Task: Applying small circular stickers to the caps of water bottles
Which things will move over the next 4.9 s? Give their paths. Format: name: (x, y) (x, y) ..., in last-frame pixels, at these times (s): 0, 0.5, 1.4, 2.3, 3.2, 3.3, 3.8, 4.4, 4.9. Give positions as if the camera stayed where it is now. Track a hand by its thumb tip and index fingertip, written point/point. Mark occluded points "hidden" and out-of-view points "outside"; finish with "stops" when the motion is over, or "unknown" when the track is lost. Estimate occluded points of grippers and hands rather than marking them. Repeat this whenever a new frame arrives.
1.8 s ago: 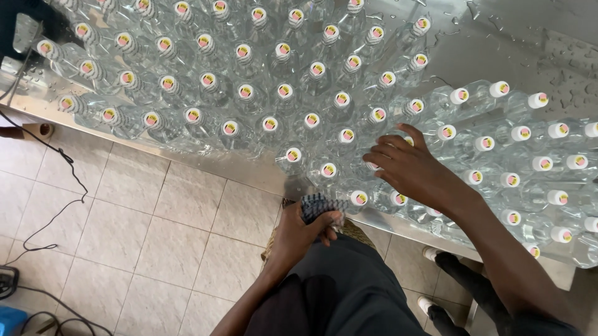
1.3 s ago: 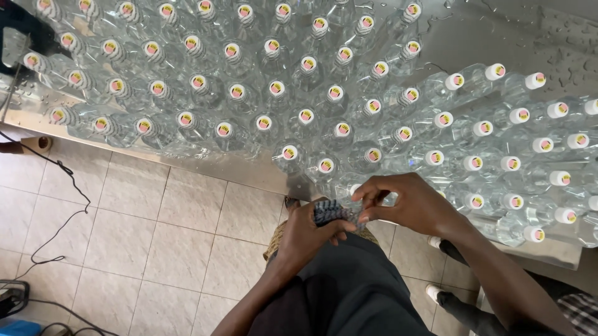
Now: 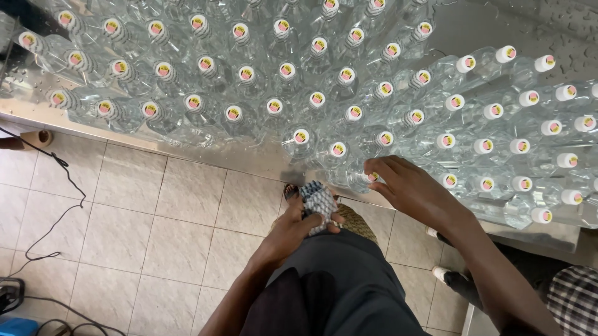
bundle of striped plastic cap seals: (318, 204) (350, 213) (374, 213) (415, 204) (394, 204) (396, 202) (424, 193) (440, 178) (427, 181)
striped plastic cap seal: hidden (369, 212) (408, 170) (420, 169) stops
striped plastic cap seal: hidden hidden hidden (444, 199) (457, 137) (456, 135) (440, 137) (473, 133) (473, 133)
striped plastic cap seal: hidden hidden hidden hidden hidden hidden hidden (457, 167) (468, 98)
left hand: (326, 213)/(317, 189) (355, 223)/(370, 213) (391, 214)/(392, 205) (437, 205)/(434, 204) (403, 219)/(408, 192) (405, 218)/(409, 190) (434, 204)/(435, 182) (457, 186)/(461, 185) (445, 182)/(440, 188)
right hand: (373, 188)/(372, 177) (368, 220)/(366, 200) (422, 176)/(410, 170) (437, 206)/(420, 183) (462, 145)/(448, 130) (458, 148)/(446, 133) (440, 149)/(425, 134) (465, 173)/(447, 161) (479, 105)/(475, 96)

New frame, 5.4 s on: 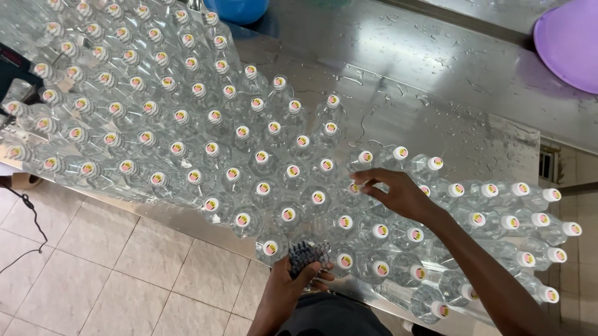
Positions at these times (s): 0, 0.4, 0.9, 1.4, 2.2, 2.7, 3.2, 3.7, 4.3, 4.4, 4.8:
bundle of striped plastic cap seals: (306, 258) (311, 257) (324, 245) (323, 248) (309, 254) (318, 251) (338, 252) (319, 254) (321, 252) (319, 252) (331, 246)
striped plastic cap seal: hidden hidden hidden (369, 183) (365, 156) stops
striped plastic cap seal: hidden hidden hidden hidden hidden hidden (355, 241) (397, 150) stops
left hand: (319, 260)/(326, 262) (322, 260)/(323, 266) (336, 248)/(341, 255) (339, 250)/(347, 253) (325, 255)/(329, 253) (328, 260)/(339, 250) (350, 259)/(361, 257) (332, 257)/(344, 261) (332, 257)/(339, 252) (331, 257)/(339, 252) (346, 251)/(357, 258)
right hand: (363, 190)/(354, 178) (359, 195)/(350, 191) (359, 206)/(349, 190) (369, 188)/(366, 178) (369, 161)/(364, 151) (373, 170)/(355, 146) (358, 244)/(352, 230) (398, 140)/(390, 132) (400, 158)/(392, 143) (397, 160)/(390, 150) (389, 174)/(384, 151)

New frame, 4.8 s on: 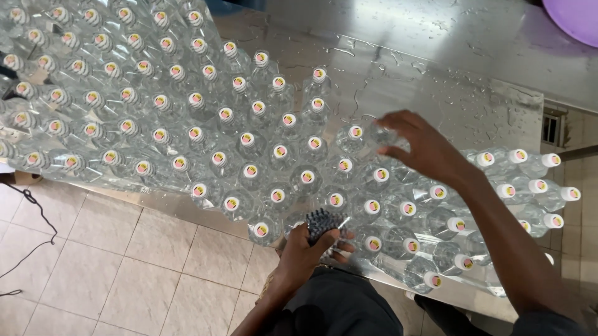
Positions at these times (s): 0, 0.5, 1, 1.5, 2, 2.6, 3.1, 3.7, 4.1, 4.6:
bundle of striped plastic cap seals: (322, 225) (334, 230) (315, 230) (320, 230) (324, 230) (314, 256) (307, 257) (304, 252) stops
striped plastic cap seal: hidden (373, 205) (382, 174) stops
striped plastic cap seal: hidden hidden hidden hidden hidden (371, 206) (362, 196) (369, 203) (372, 207) (370, 208)
left hand: (338, 229)/(349, 235) (350, 235)/(354, 234) (331, 234)/(336, 228) (334, 233)/(339, 230) (345, 236)/(348, 245) (321, 274)/(335, 245) (315, 269)/(328, 246) (312, 266)/(325, 243) (311, 261)/(323, 240) (314, 262)/(328, 247)
right hand: (380, 149)/(375, 124) (373, 212)/(368, 197) (388, 173)/(378, 161) (386, 184)/(371, 164) (357, 222)/(352, 202) (371, 198)/(368, 192) (372, 196)/(372, 186) (372, 198)/(367, 189) (378, 220)/(372, 215) (375, 217)/(365, 202)

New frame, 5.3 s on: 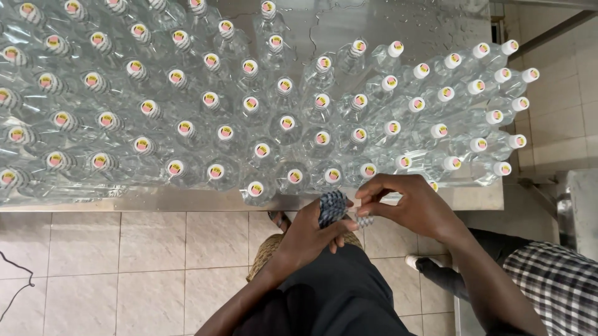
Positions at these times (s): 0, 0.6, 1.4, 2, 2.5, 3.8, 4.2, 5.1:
bundle of striped plastic cap seals: (333, 208) (334, 215) (340, 221) (338, 207) (358, 204) (379, 213) (360, 213) (350, 199)
striped plastic cap seal: (362, 217) (369, 167) stops
striped plastic cap seal: hidden hidden hidden hidden (378, 202) (418, 168) (402, 160) (410, 159)
left hand: (348, 219)/(343, 191) (343, 222)/(350, 199) (348, 227)/(355, 206) (347, 214)/(350, 192) (378, 211)/(369, 192) (387, 214)/(393, 199) (367, 212)/(372, 199) (358, 197)/(366, 190)
right hand: (360, 211)/(359, 198) (372, 160)/(361, 155) (386, 178)/(371, 169) (374, 178)/(362, 170) (384, 215)/(374, 194) (431, 171)/(419, 165) (409, 156)/(392, 151) (418, 154)/(404, 150)

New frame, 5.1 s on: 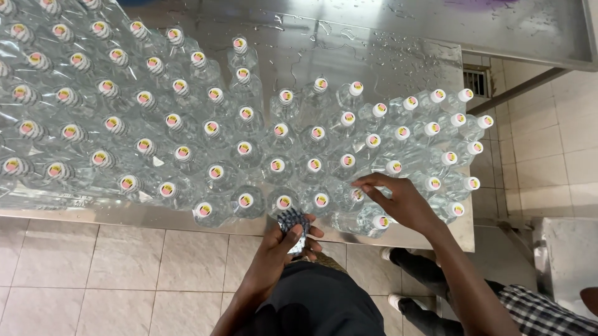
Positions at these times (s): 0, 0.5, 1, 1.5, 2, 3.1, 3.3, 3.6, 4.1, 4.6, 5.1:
bundle of striped plastic cap seals: (293, 229) (291, 230) (314, 216) (338, 205) (309, 204) (321, 197) (328, 198) (322, 198) (309, 200) (308, 202) (306, 204)
striped plastic cap seal: hidden hidden hidden (352, 199) (344, 159) stops
striped plastic cap seal: hidden hidden hidden hidden hidden hidden (338, 187) (348, 173) (347, 113) stops
left hand: (299, 227)/(312, 221) (297, 229)/(312, 223) (326, 227)/(334, 209) (352, 211)/(360, 207) (322, 205)/(327, 193) (329, 206)/(335, 182) (339, 206)/(342, 186) (334, 201)/(338, 184) (320, 202)/(324, 189) (318, 203)/(322, 191) (316, 205)/(320, 192)
right hand: (365, 190)/(354, 185) (361, 205)/(352, 184) (358, 206)/(344, 190) (353, 205)/(348, 196) (347, 155)/(331, 150) (346, 191)/(336, 172) (341, 198)/(334, 181) (350, 178)/(341, 170) (351, 109)/(338, 103) (346, 107)/(340, 104) (348, 103)/(345, 97)

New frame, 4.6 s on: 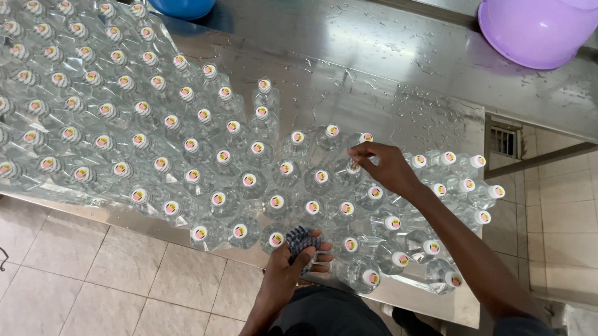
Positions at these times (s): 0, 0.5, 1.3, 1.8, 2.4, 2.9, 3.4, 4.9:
bundle of striped plastic cap seals: (302, 245) (298, 247) (296, 244) (299, 244) (300, 245) (310, 242) (319, 243) (298, 248)
striped plastic cap seal: hidden hidden hidden hidden hidden hidden (347, 223) (366, 139)
left hand: (310, 248)/(317, 236) (307, 250)/(315, 237) (306, 247)/(313, 235) (310, 249)/(318, 235) (310, 251)/(318, 237) (318, 254)/(324, 230) (329, 250)/(336, 233) (308, 262)/(310, 235)
right hand: (355, 158)/(350, 153) (357, 154)/(355, 148) (362, 169)/(346, 163) (362, 177)/(346, 168) (358, 177)/(344, 165) (346, 191)/(341, 174) (349, 226)/(344, 216) (370, 147)/(359, 138)

